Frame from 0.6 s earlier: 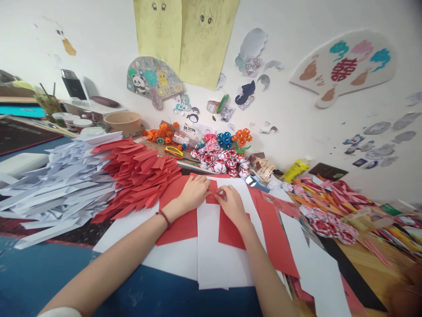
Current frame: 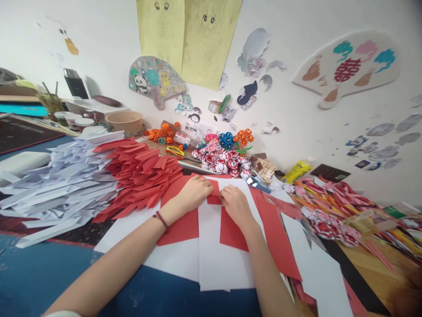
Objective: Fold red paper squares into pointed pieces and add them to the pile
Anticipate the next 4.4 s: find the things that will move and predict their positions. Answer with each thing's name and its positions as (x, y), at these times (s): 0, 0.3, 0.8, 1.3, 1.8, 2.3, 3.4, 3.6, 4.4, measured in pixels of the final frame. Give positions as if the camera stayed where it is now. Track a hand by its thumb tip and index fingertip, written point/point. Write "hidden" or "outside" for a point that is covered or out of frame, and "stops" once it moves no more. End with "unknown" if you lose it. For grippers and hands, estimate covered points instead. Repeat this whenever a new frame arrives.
narrow folded red paper strip: (215, 196) (215, 196) (214, 198) (214, 192) (215, 191) (216, 189) (217, 188) (217, 187) (202, 160)
left hand: (208, 192)/(206, 194) (207, 194)/(206, 197) (206, 194)/(203, 197) (210, 191)/(205, 191) (211, 186)/(206, 188) (211, 185)/(205, 186) (211, 186)/(204, 186) (210, 185)/(204, 185) (188, 162)/(189, 163)
right hand: (224, 195)/(221, 199) (227, 198)/(221, 202) (219, 198)/(220, 201) (223, 193)/(222, 196) (225, 192)/(224, 196) (231, 193)/(223, 193) (230, 191)/(226, 193) (230, 190)/(228, 193) (236, 183)/(231, 182)

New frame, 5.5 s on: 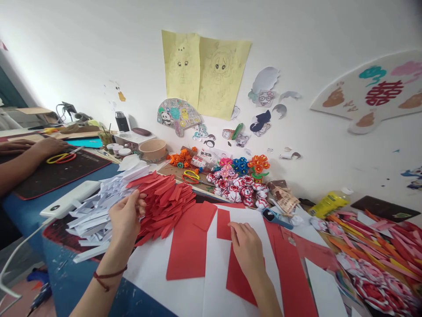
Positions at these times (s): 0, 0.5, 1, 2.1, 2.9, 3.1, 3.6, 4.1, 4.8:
small red paper rectangle: (224, 225) (224, 225) (224, 225) (228, 227) (227, 210) (223, 219) (226, 219) (225, 215) (232, 217)
left hand: (142, 192)/(144, 196) (143, 188)/(148, 196) (140, 194)/(144, 206) (225, 233)/(228, 217) (221, 212)/(222, 210) (220, 215)/(221, 213) (219, 224)/(229, 213) (220, 215)/(223, 215) (219, 225)/(234, 215)
right hand: (236, 228)/(229, 226) (236, 231)/(228, 231) (236, 229)/(230, 228) (234, 230)/(231, 218) (231, 214)/(230, 212) (224, 219)/(225, 227) (229, 220)/(230, 235) (230, 220)/(229, 226) (230, 221)/(229, 220)

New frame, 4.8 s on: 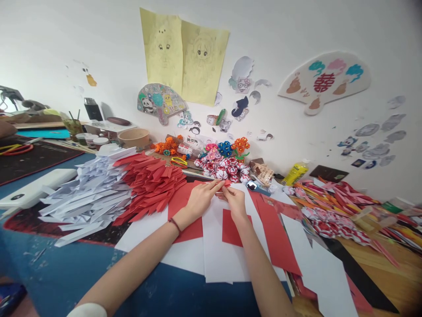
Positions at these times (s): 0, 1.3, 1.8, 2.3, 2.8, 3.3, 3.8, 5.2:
small red paper rectangle: (222, 187) (219, 192) (221, 193) (220, 194) (217, 198) (216, 202) (214, 201) (221, 197)
left hand: (212, 192)/(224, 182) (222, 190)/(221, 192) (223, 192)/(222, 193) (224, 192)/(222, 194) (216, 183)/(215, 185) (214, 183)/(212, 188) (215, 184)/(212, 190) (222, 189)/(216, 198)

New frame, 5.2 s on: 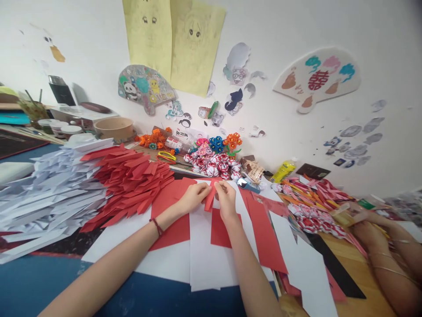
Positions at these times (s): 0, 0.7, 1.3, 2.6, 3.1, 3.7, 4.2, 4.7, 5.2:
small red paper rectangle: (210, 195) (222, 190) (245, 190) (208, 195) (205, 196) (207, 191) (210, 189) (210, 189) (208, 192)
left hand: (212, 187)/(205, 197) (219, 196)/(213, 202) (214, 208)/(211, 214) (205, 188)/(205, 186) (203, 184)/(203, 185) (200, 181)/(198, 182) (202, 180)/(202, 180) (206, 177)/(206, 181) (206, 179)/(204, 182)
right hand: (216, 182)/(217, 188) (230, 180)/(229, 186) (251, 180)/(248, 190) (211, 185)/(209, 189) (207, 188)/(207, 187) (208, 187)/(206, 182) (210, 185)/(207, 182) (211, 185)/(208, 180) (207, 187)/(204, 183)

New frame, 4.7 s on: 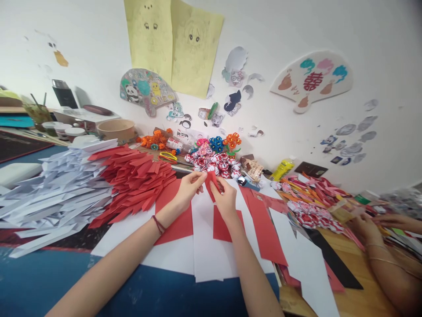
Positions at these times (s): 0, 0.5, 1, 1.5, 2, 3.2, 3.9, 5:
small red paper rectangle: (212, 186) (210, 189) (209, 192) (211, 191) stops
right hand: (212, 183)/(210, 178) (209, 184)/(206, 181) (208, 185)/(205, 181) (211, 183)/(209, 185) (210, 184)/(209, 188) (209, 190)/(206, 186) (209, 187)/(207, 188) (211, 187)/(211, 193)

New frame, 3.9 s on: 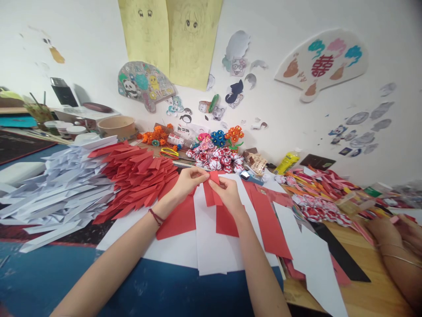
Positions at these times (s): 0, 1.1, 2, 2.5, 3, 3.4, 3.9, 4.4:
left hand: (213, 175)/(209, 178) (210, 173)/(208, 176) (209, 175)/(208, 180) (208, 176)/(205, 180) (207, 176)/(205, 180) (206, 177)/(204, 181) (205, 178)/(204, 180) (205, 181)/(205, 183)
right hand: (211, 182)/(208, 183) (212, 181)/(213, 188) (213, 180)/(212, 184) (212, 180)/(218, 188) (214, 179)/(217, 187) (213, 179)/(219, 189) (210, 181)/(214, 189) (209, 181)/(218, 190)

